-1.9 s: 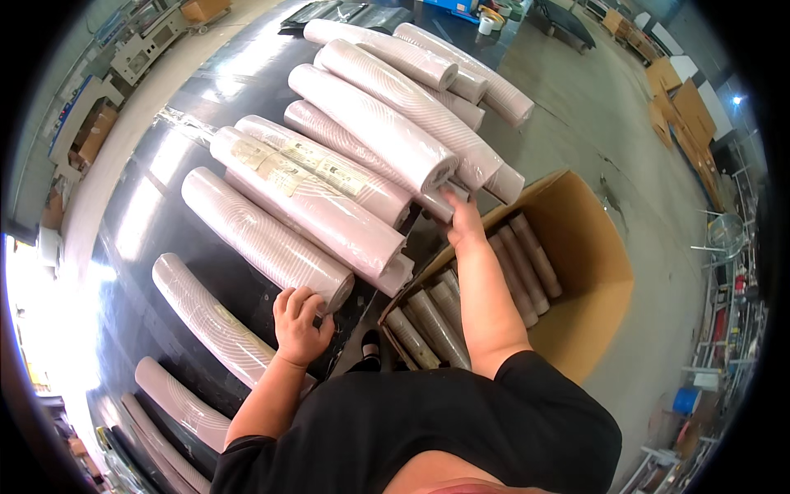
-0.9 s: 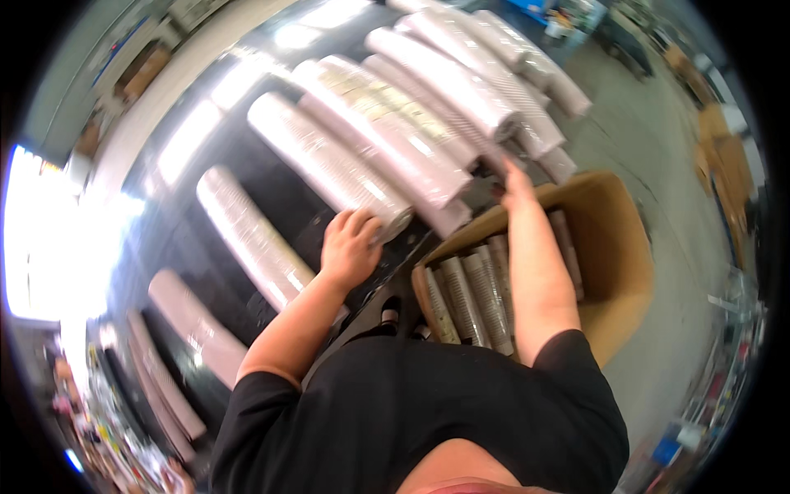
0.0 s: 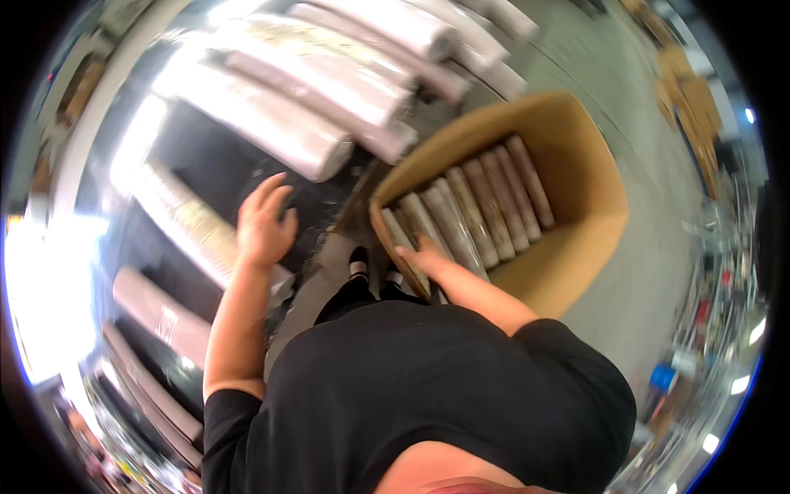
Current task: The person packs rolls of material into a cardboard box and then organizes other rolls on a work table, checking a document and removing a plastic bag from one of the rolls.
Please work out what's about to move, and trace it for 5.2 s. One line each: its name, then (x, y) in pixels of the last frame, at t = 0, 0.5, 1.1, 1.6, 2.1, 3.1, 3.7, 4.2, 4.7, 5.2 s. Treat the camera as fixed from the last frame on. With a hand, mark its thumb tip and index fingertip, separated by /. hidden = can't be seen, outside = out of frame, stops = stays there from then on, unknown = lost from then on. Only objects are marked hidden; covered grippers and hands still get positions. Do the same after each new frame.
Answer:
large open cardboard box: (506, 204) (503, 225) (512, 257) (531, 264) (530, 288) (527, 246) stops
short wrapped striped roll: (442, 220) (442, 220) (442, 220) (442, 220) (442, 220) (473, 261) (468, 254) (456, 283) (464, 278) (466, 258)
left hand: (291, 211)/(290, 189) (279, 205)/(281, 187) (283, 207)/(285, 187) (326, 239)/(324, 215) (403, 289)/(414, 274) (402, 265)/(400, 260) (411, 263)/(405, 242) (401, 286)/(396, 277) (386, 288)/(385, 282) (432, 265)/(434, 245)
right hand: (398, 251)/(419, 233) (410, 293)/(404, 283) (431, 338)/(421, 324) (444, 346)/(439, 341) (442, 357)/(437, 342) (480, 297)/(488, 284) (469, 295)/(474, 284) (458, 335)/(457, 316) (465, 328)/(463, 312) (463, 301)/(467, 286)

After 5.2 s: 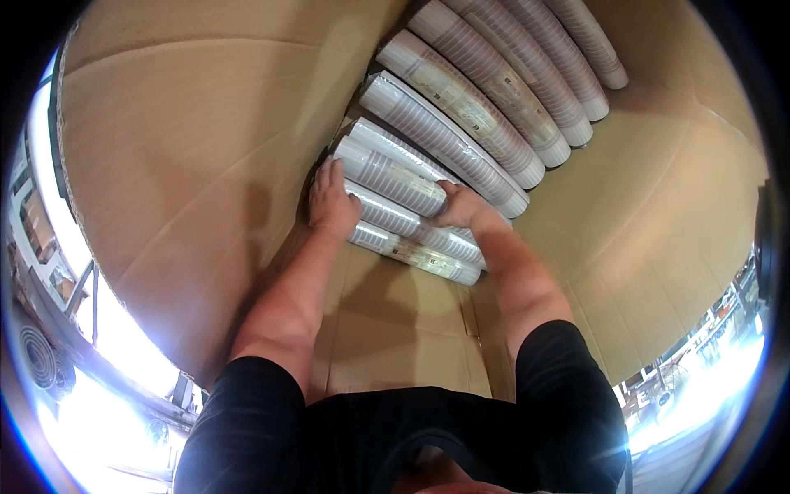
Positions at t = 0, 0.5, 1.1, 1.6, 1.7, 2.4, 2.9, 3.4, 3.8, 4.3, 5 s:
short wrapped striped roll: (390, 177) (392, 176) (401, 180) (399, 180) (397, 181) (404, 191) stops
left hand: (349, 194)/(338, 159) (385, 211)/(392, 175) (383, 208)/(394, 178) (379, 214)/(393, 177) (379, 217)/(394, 177) (379, 212)/(392, 172) (324, 262)/(334, 212) (234, 454)/(197, 449) (202, 454)/(191, 454) (216, 441)/(208, 443) (163, 452)/(149, 457)
right hand: (433, 228)/(442, 185) (431, 191)/(442, 184) (432, 183)/(444, 174) (440, 173)/(448, 170) (438, 179)/(449, 171) (472, 169)/(479, 122) (476, 253)/(497, 233) (487, 239)/(511, 204) (130, 362)/(88, 335) (119, 356)/(90, 333) (171, 414)/(146, 411)

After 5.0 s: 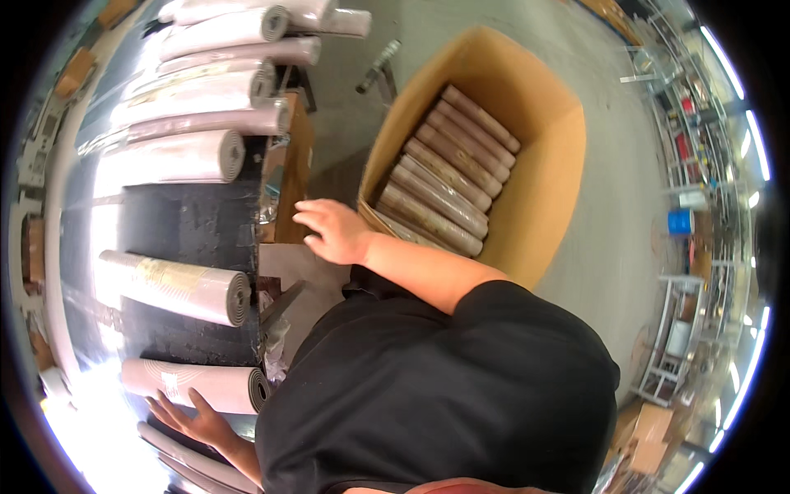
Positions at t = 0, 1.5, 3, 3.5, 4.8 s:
short wrapped striped roll: (426, 194) (426, 194) (423, 197) (413, 212) (425, 209)
left hand: (185, 392)/(157, 391) (301, 286)/(269, 244) (351, 300)/(331, 274) (354, 308)/(331, 288) (352, 300)/(344, 289)
right hand: (310, 240)/(299, 218) (435, 247)/(426, 230) (418, 219)/(426, 205) (422, 230)/(429, 212) (440, 167)/(441, 169)

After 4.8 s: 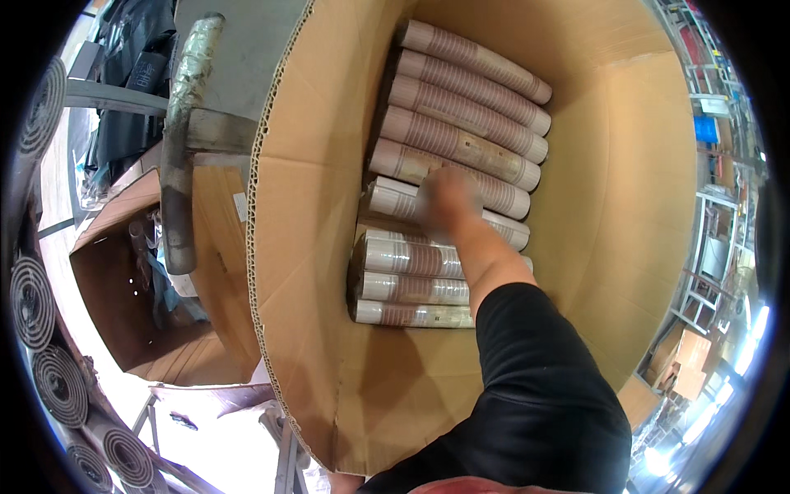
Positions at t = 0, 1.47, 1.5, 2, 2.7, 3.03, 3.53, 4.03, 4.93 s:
left hand: (366, 453)/(352, 440) (367, 480)/(322, 465) (362, 483)/(315, 468) outside outside outside unknown
right hand: (438, 195)/(440, 194) (489, 271)/(503, 249) (489, 272)/(504, 250) (250, 349)/(260, 261) (320, 407)/(287, 372) (316, 427)/(283, 399) (326, 443)/(294, 421) outside outside

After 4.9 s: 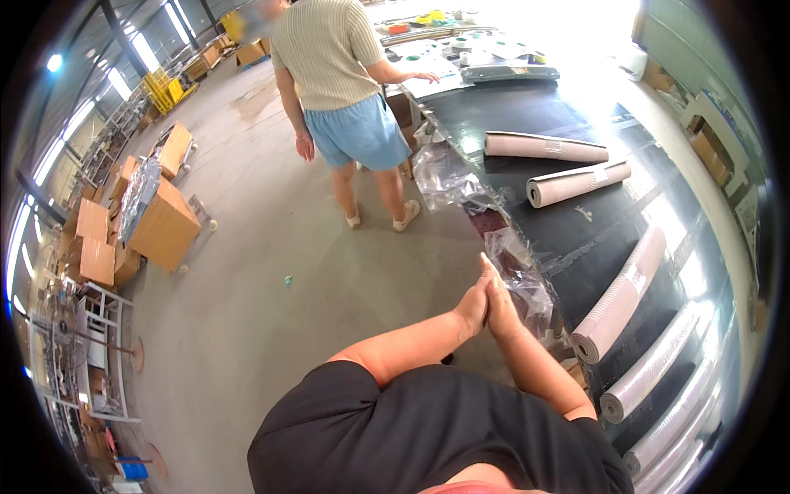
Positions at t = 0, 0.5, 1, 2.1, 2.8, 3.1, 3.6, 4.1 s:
left hand: (480, 262)/(485, 258) (480, 267)/(474, 262) (495, 275)/(493, 265) (477, 293)/(476, 267) (490, 281)/(515, 290) (441, 241)/(462, 243) (437, 206)/(445, 206) (430, 149)/(434, 145)
right hand: (494, 286)/(492, 257) (521, 287)/(509, 267) (531, 287)/(512, 268) (517, 278)/(498, 273) (493, 317)/(509, 277) (536, 313)/(564, 272) (466, 261)/(483, 237) (621, 294)/(624, 303)

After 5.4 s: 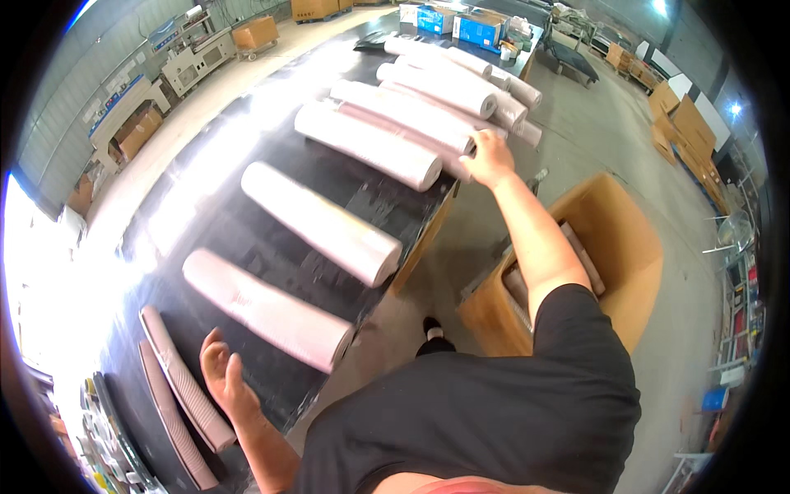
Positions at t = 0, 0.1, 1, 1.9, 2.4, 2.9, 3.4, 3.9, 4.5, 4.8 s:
wrapped pink roll with loose label: (405, 115) (405, 122) (229, 246) (216, 363) (208, 354) stops
slim wrapped pink roll with label: (401, 138) (401, 138) (402, 135) (228, 300) (229, 328) stops
wrapped pink roll with yellow label: (437, 89) (437, 89) (437, 89) (437, 89) (437, 89) (437, 89) (437, 89) (452, 119) (331, 139) (251, 230)
pink mat roll with tape band: (265, 309) (265, 309) (265, 309) (265, 309) (265, 309) (265, 309) (265, 309) (265, 309) (262, 304) (272, 277)
left hand: (236, 361)/(223, 344) (290, 288)/(278, 265) (273, 277)/(252, 275) (243, 377)/(217, 383) (257, 373)/(229, 362) (284, 287)/(255, 265) (388, 198)/(376, 172) (435, 190)/(423, 172) (296, 299)/(253, 312) (320, 301)/(291, 285)
right hand: (461, 162)/(470, 138) (455, 157)/(463, 124) (460, 180)/(459, 148) (287, 335)/(276, 339) (334, 324)/(310, 287) (526, 111)/(534, 113) (494, 122)/(510, 105) (509, 139)/(498, 144) (439, 192)/(405, 199) (346, 260)/(327, 265)

